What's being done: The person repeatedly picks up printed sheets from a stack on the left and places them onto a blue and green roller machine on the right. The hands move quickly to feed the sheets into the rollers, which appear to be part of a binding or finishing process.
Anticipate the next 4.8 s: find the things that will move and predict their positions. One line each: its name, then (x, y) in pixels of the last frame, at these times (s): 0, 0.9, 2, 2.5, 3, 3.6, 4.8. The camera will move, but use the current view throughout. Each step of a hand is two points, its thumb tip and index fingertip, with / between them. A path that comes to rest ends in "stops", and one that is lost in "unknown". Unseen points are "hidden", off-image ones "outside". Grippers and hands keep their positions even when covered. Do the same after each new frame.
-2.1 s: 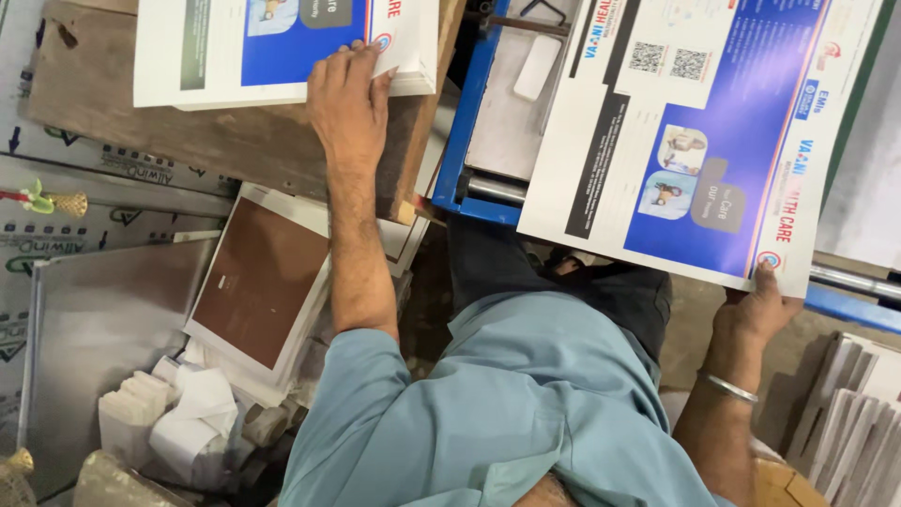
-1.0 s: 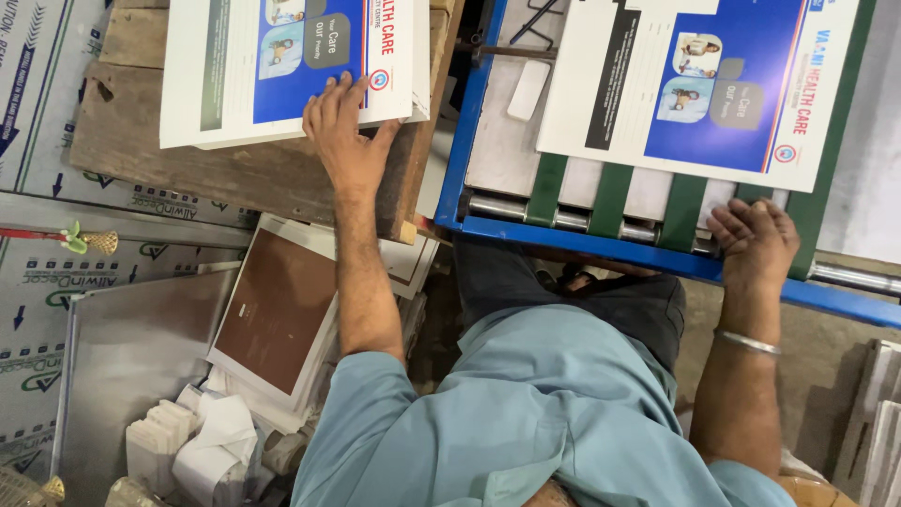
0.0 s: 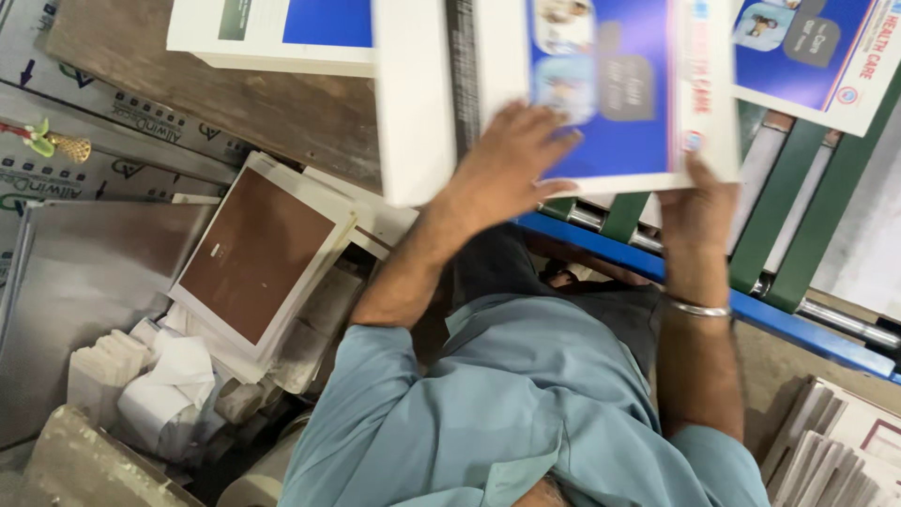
blue and white printed sheet: (556, 85) (758, 92) (772, 95) (793, 62) (793, 62) (793, 62) hidden
blue and white printed sheet: (275, 25) (275, 25) (275, 25) (336, 17) (314, 17) (589, 94) (715, 145)
blue and white printed sheet: hidden hidden hidden hidden hidden (291, 31) (313, 20)
left hand: (573, 189)/(577, 130) (440, 67)/(422, 28) (443, 67)/(407, 28) (437, 68)/(408, 29) (409, 38)/(414, 3) (525, 146)/(511, 79) (434, 58)/(415, 19)
right hand: (690, 150)/(702, 117) (815, 232)/(830, 223) (801, 216)/(808, 199) (770, 234)/(759, 227) (701, 183)/(690, 171) (721, 163)/(732, 128) (761, 288)/(777, 273)

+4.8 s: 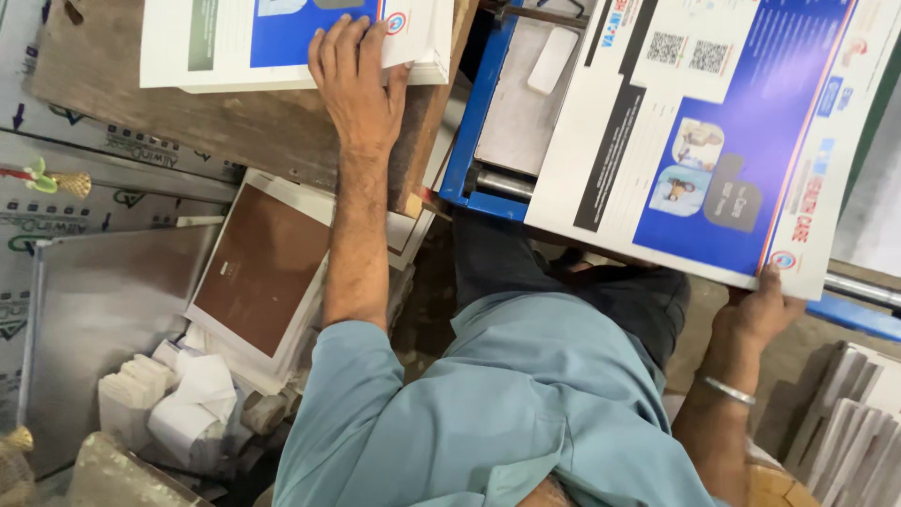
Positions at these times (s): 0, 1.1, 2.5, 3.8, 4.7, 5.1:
blue and white printed sheet: (711, 120) (732, 80) hidden hidden hidden hidden
blue and white printed sheet: (279, 37) (289, 10) (781, 81) (741, 99) (817, 44) (817, 44)
blue and white printed sheet: hidden hidden (289, 25) (290, 41) (275, 28) (432, 62)
left hand: (407, 61)/(382, 23) (394, 57)/(371, 20) (413, 66)/(399, 24) (427, 65)/(387, 28) (387, 52)/(372, 15) (523, 123)/(528, 89)
right hand: (772, 263)/(789, 246) (732, 221)/(721, 210) (856, 164)/outside (814, 200)/(832, 184) (769, 190)/(759, 181) (628, 160)/(614, 128)

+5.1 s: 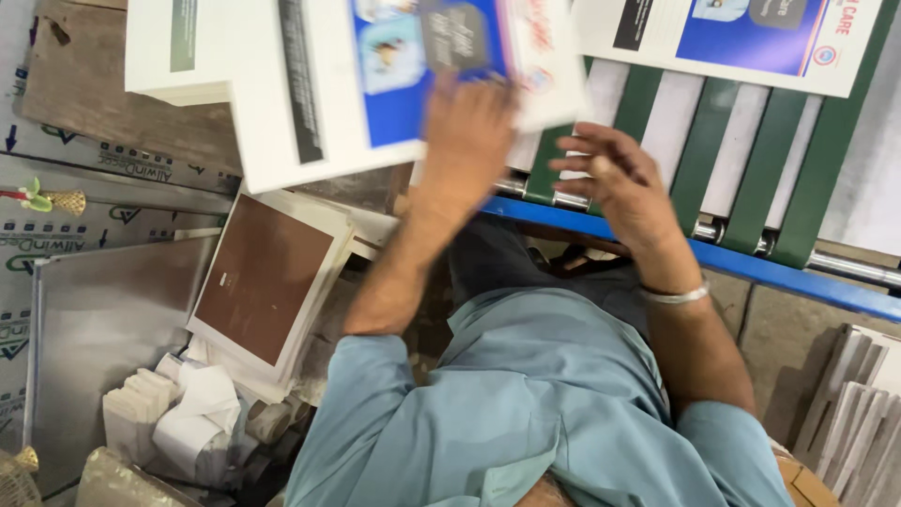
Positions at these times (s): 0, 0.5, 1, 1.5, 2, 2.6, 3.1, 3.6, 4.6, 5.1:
blue and white printed sheet: (401, 70) (599, 90) (693, 81) (671, 97) (695, 93) (764, 64) (764, 64) (764, 64) hidden hidden
blue and white printed sheet: (180, 42) (180, 42) (180, 42) (255, 34) (277, 43) (298, 44) (290, 41) (267, 40) (504, 109) (691, 63)
left hand: (502, 126)/(504, 93) (460, 98)/(426, 32) (401, 69)/(385, 31) (401, 64)/(378, 26) (413, 63)/(373, 22) (414, 62)/(372, 25) (411, 63)/(372, 24) (403, 62)/(371, 25) (530, 165)/(519, 107) (390, 60)/(369, 23)
right hand: (605, 157)/(591, 128) (758, 138)/(775, 103) (829, 173)/(844, 150) (771, 244)/(789, 223) (795, 204)/(813, 188) (752, 211)/(750, 202) (741, 213)/(745, 202) (738, 212)/(737, 202) (736, 138)/(750, 114) (807, 238)/(838, 216)

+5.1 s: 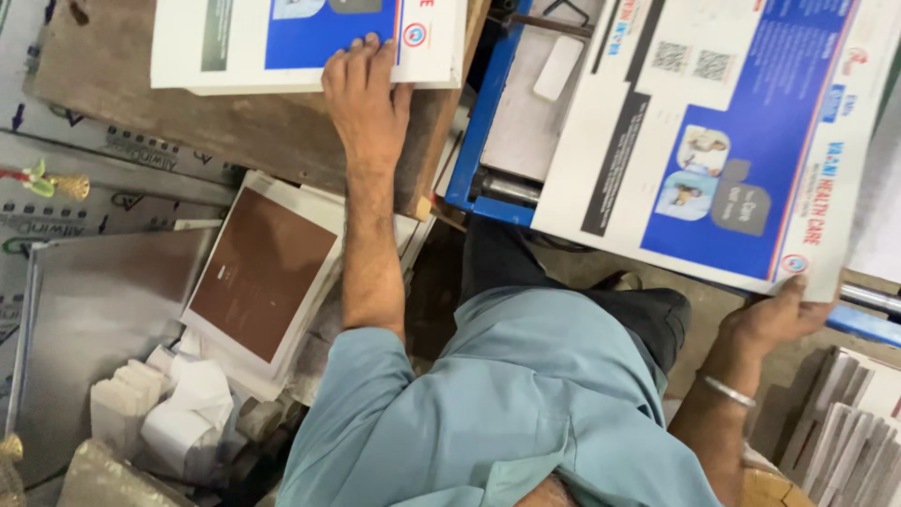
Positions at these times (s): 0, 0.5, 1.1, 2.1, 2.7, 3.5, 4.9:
blue and white printed sheet: (718, 127) (746, 61) (831, 27) (831, 27) (831, 27) hidden hidden
blue and white printed sheet: (303, 39) (296, 30) (296, 33) (293, 39) (584, 83) (729, 135) (710, 47)
blue and white printed sheet: hidden hidden hidden hidden (283, 39) (309, 43) hidden
left hand: (407, 78)/(390, 42) (409, 75)/(387, 41) (409, 82)/(382, 44) (382, 72)/(377, 40) (566, 222)/(563, 160) (438, 85)/(412, 44) unknown
right hand: (802, 271)/(833, 252) (821, 200)/(824, 185) (741, 243)/(738, 233) (625, 227)/(610, 218) (700, 175)/(718, 145) (795, 268)/(817, 247) (688, 155)/(671, 140)

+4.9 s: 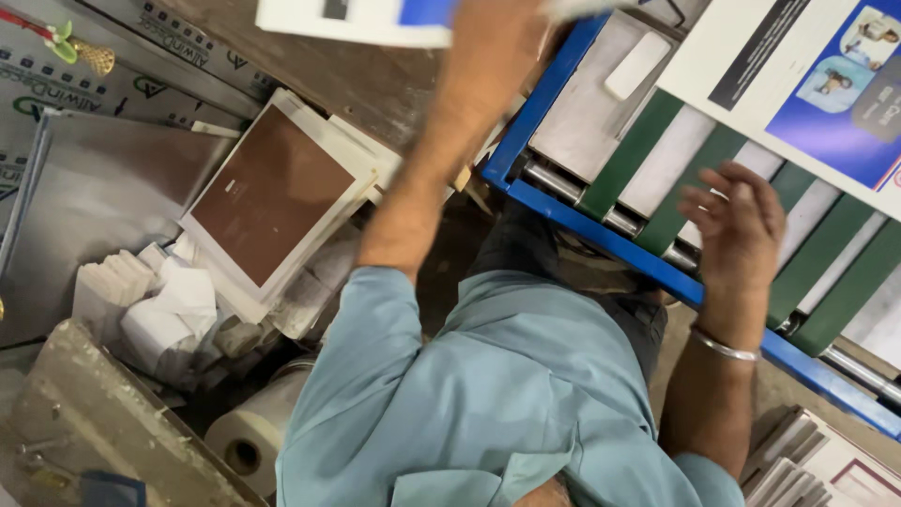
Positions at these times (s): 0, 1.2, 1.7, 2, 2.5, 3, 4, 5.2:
blue and white printed sheet: hidden (808, 149) (778, 189) (779, 173) (791, 140) (810, 122) (810, 122) hidden
blue and white printed sheet: hidden outside outside outside outside outside (765, 116) (805, 180)
right hand: (744, 190)/(729, 171) (878, 288)/outside (809, 343)/(830, 331) (834, 313)/(846, 308) (830, 278)/(822, 264) (789, 268)/(778, 258) (843, 224)/(872, 199) (798, 333)/(819, 319)

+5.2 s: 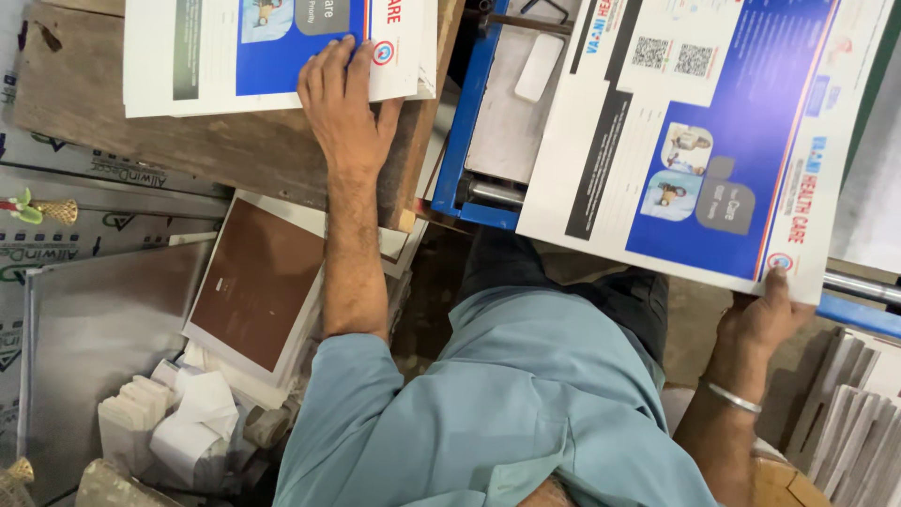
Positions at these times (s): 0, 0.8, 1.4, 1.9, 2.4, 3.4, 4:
blue and white printed sheet: (704, 127) (711, 79) (725, 54) (797, 36) (797, 36) hidden hidden
blue and white printed sheet: (268, 51) (265, 51) (264, 55) (269, 23) (471, 66) (716, 107) (732, 25)
blue and white printed sheet: hidden hidden hidden hidden (205, 38) (274, 28) outside
left hand: (403, 85)/(368, 45) (405, 85)/(367, 45) (402, 86)/(365, 47) (386, 84)/(366, 34) (565, 182)/(572, 124) (397, 84)/(372, 44) (380, 77)/(364, 55)
right hand: (777, 264)/(793, 244) (806, 170)/(803, 152) (808, 122)/(794, 118) (741, 125)/(740, 120) (598, 138)/(587, 110) (797, 246)/(825, 224) (790, 183)/(808, 168)

